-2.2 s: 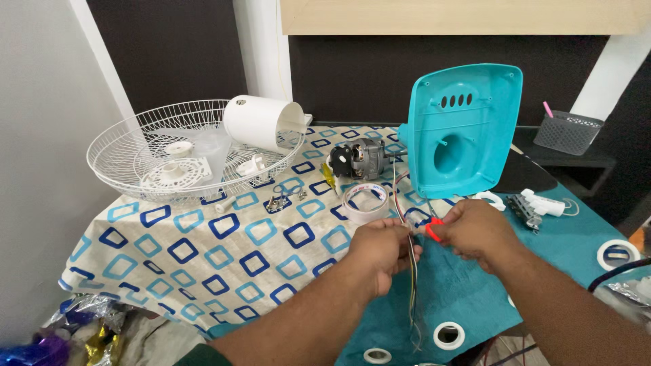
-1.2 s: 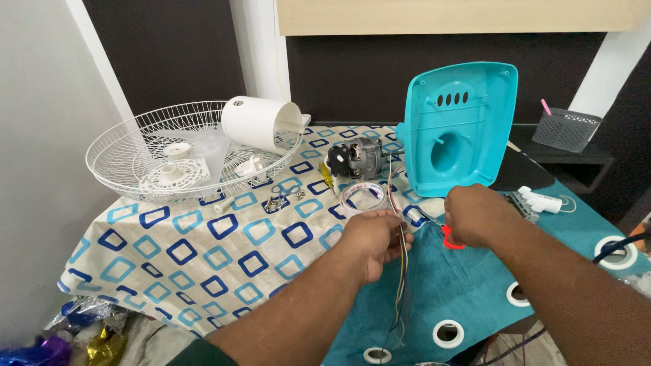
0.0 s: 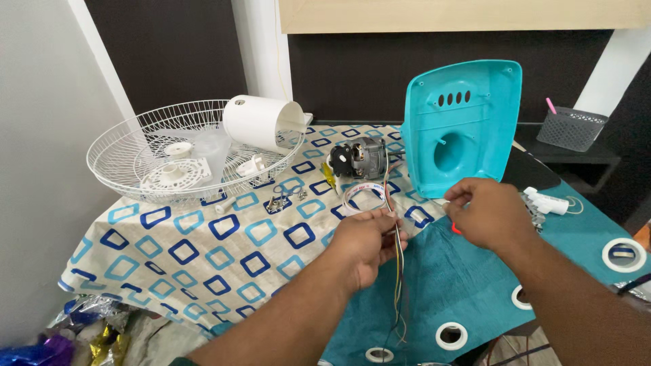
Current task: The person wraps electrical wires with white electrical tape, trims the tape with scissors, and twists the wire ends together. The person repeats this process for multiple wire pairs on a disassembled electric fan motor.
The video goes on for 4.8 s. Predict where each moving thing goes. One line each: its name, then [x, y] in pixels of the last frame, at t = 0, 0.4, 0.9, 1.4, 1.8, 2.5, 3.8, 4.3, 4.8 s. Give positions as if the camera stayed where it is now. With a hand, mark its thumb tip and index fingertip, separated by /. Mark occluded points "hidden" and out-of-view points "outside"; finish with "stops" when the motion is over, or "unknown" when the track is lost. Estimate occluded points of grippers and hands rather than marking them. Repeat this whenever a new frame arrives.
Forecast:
bundle of multicolored wires: [397, 239] [385, 230] [380, 229] [383, 227] [382, 222] [379, 221] [376, 219] stops
left hand: [395, 214]/[400, 218] [382, 210]/[385, 205] [383, 209]/[377, 200] [387, 207]/[372, 198] [375, 185]/[384, 205] [378, 192]/[379, 208] [365, 188]/[376, 198] [355, 179]/[365, 185] [369, 198]/[380, 206]
right hand: [451, 211]/[454, 202] [406, 204]/[391, 211] [395, 205]/[383, 214] [392, 205]/[382, 207] [391, 200]/[375, 212] [386, 206]/[375, 221] [387, 202]/[369, 217] [383, 210]/[371, 233] [372, 213]/[365, 231]

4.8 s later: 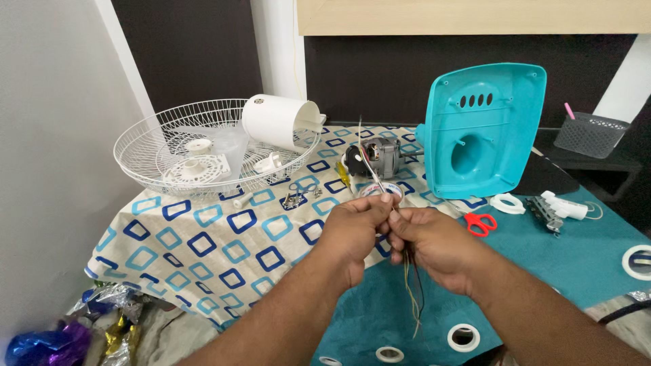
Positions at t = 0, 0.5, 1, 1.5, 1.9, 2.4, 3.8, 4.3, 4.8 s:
bundle of multicolored wires: [395, 213] [393, 215] [371, 227] [376, 235] [377, 235] [391, 219] [396, 217] [389, 233] [393, 225]
small piece of white tape: hidden hidden hidden [431, 216] [430, 221] [403, 219] [409, 230] stops
left hand: [389, 197]/[399, 206] [387, 196]/[401, 195] [376, 212]/[387, 217] [384, 233]/[385, 213] [383, 234]/[387, 237] [394, 225]/[390, 216] [398, 221]/[403, 222] [383, 221]/[393, 225] [392, 232]/[395, 229]
right hand: [391, 213]/[383, 230] [397, 223]/[393, 240] [414, 245]/[409, 261] [418, 244]/[429, 225] [437, 219]/[430, 224] [416, 221]/[404, 220] [404, 207]/[395, 214] [407, 203]/[399, 210] [404, 199]/[399, 207]

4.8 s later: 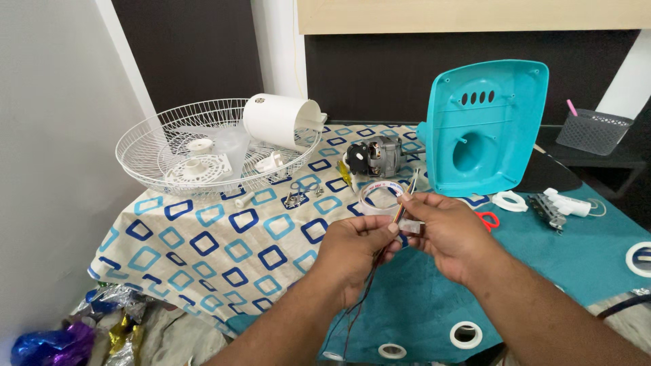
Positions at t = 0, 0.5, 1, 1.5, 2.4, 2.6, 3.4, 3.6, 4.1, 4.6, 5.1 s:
bundle of multicolored wires: [395, 222] [394, 219] [390, 215] [387, 216] [392, 214] [392, 215] [384, 216] [384, 214] stops
small piece of white tape: [410, 226] [401, 232] [397, 227] [395, 215] hidden hidden hidden hidden hidden hidden hidden
left hand: [394, 228]/[397, 226] [391, 224]/[395, 223] [387, 219]/[394, 221] [382, 218]/[388, 221] [389, 223]/[392, 226] [386, 211]/[391, 236] [378, 207]/[388, 224] [379, 208]/[384, 226] [383, 206]/[386, 229] [391, 218]/[394, 233] [385, 215]/[383, 224]
right hand: [406, 195]/[401, 203] [399, 217]/[396, 219] [402, 210]/[397, 214] [397, 218]/[383, 216] [397, 211]/[388, 215] [398, 214]/[387, 218] [389, 211]/[382, 212] [388, 211]/[383, 214] [386, 211]/[380, 204] [392, 209]/[388, 215] [390, 210]/[388, 223]

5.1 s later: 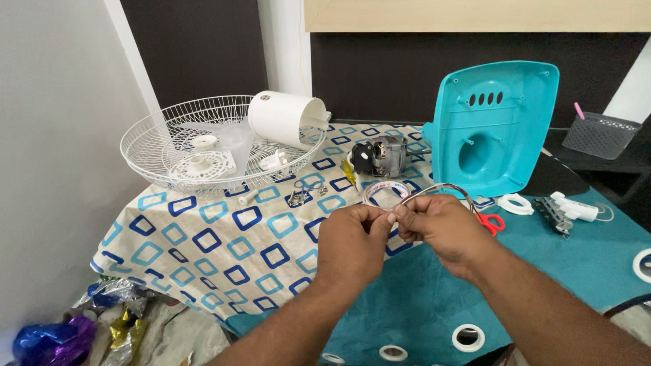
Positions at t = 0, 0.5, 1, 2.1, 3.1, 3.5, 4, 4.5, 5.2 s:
bundle of multicolored wires: [395, 211] [396, 210] [393, 228] [386, 221] [393, 215] [392, 214] [393, 212] [385, 210] [394, 217]
left hand: [392, 215]/[389, 223] [389, 218]/[388, 226] [394, 225]/[400, 230] [387, 203]/[390, 213] [387, 207]/[389, 219] [385, 207]/[385, 213] [391, 205]/[395, 209] [384, 205]/[390, 214] [392, 214]/[397, 222]
right hand: [396, 209]/[394, 222] [400, 212]/[395, 220] [390, 255]/[391, 257] [387, 220]/[383, 225] [394, 221]/[392, 216] [395, 218]/[392, 213] [395, 212]/[390, 213] [389, 216]/[386, 216] [394, 219]/[390, 228]

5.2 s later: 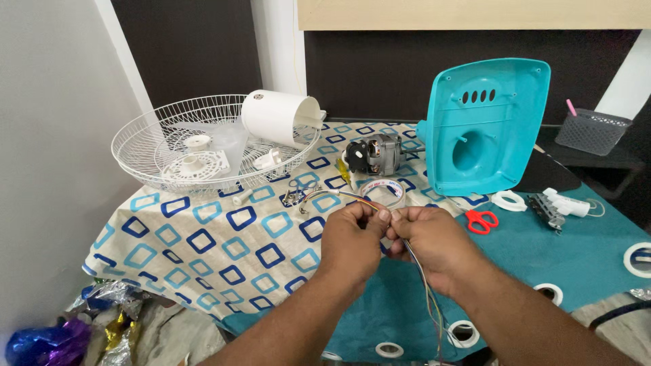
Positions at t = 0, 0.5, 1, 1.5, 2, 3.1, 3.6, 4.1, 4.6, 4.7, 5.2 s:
bundle of multicolored wires: [389, 216] [390, 215] [397, 215] [400, 220] [406, 224] [391, 219] [393, 223] [356, 222] [338, 233] [335, 234] [351, 213]
roll of white tape: [381, 193] [381, 193] [381, 193] [381, 193] [381, 193] [381, 193] [381, 193] [381, 193] [388, 193] [387, 178] [381, 192]
left hand: [386, 213]/[391, 220] [390, 209]/[394, 219] [398, 208]/[404, 218] [400, 211]/[406, 220] [405, 219]/[414, 224] [373, 183]/[350, 170] [393, 215]/[357, 193] [352, 203]/[364, 216] [335, 203]/[349, 207] [331, 201]/[349, 204] [372, 183]/[368, 194]
right hand: [389, 218]/[385, 227] [393, 214]/[387, 225] [404, 219]/[396, 224] [410, 222]/[401, 229] [418, 226]/[405, 232] [406, 236]/[400, 239] [403, 235]/[394, 236] [380, 217]/[378, 229] [394, 212]/[403, 204] [398, 196]/[394, 202] [401, 227]/[394, 210]

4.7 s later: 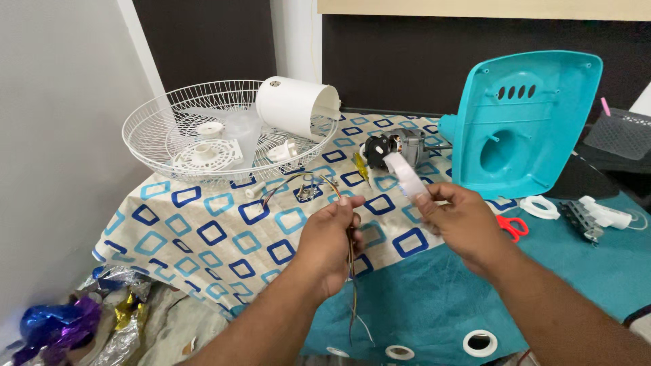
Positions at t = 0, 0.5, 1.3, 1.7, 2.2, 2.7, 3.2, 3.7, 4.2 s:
bundle of multicolored wires: [349, 234] [369, 214] [349, 221] [363, 217] [359, 216] [352, 211] [369, 218] [366, 211] [371, 215]
roll of white tape: [407, 178] [403, 194] [438, 207] [434, 208] [417, 200] [410, 200] [419, 208] [417, 205] [414, 211]
left hand: [346, 200]/[365, 204] [393, 183]/[388, 195] [386, 212]/[380, 206] [404, 208]/[392, 196] [381, 206]/[388, 202] [374, 200]/[381, 194] [396, 210]/[410, 200] [395, 206]/[405, 188] [413, 214]/[411, 199]
right hand: [416, 196]/[411, 202] [419, 230]/[412, 211] [451, 202]/[445, 180] [428, 221]/[429, 195] [422, 217]/[422, 183] [429, 210]/[419, 180] [419, 205]/[413, 191] [436, 201]/[416, 193] [418, 204]/[404, 203]

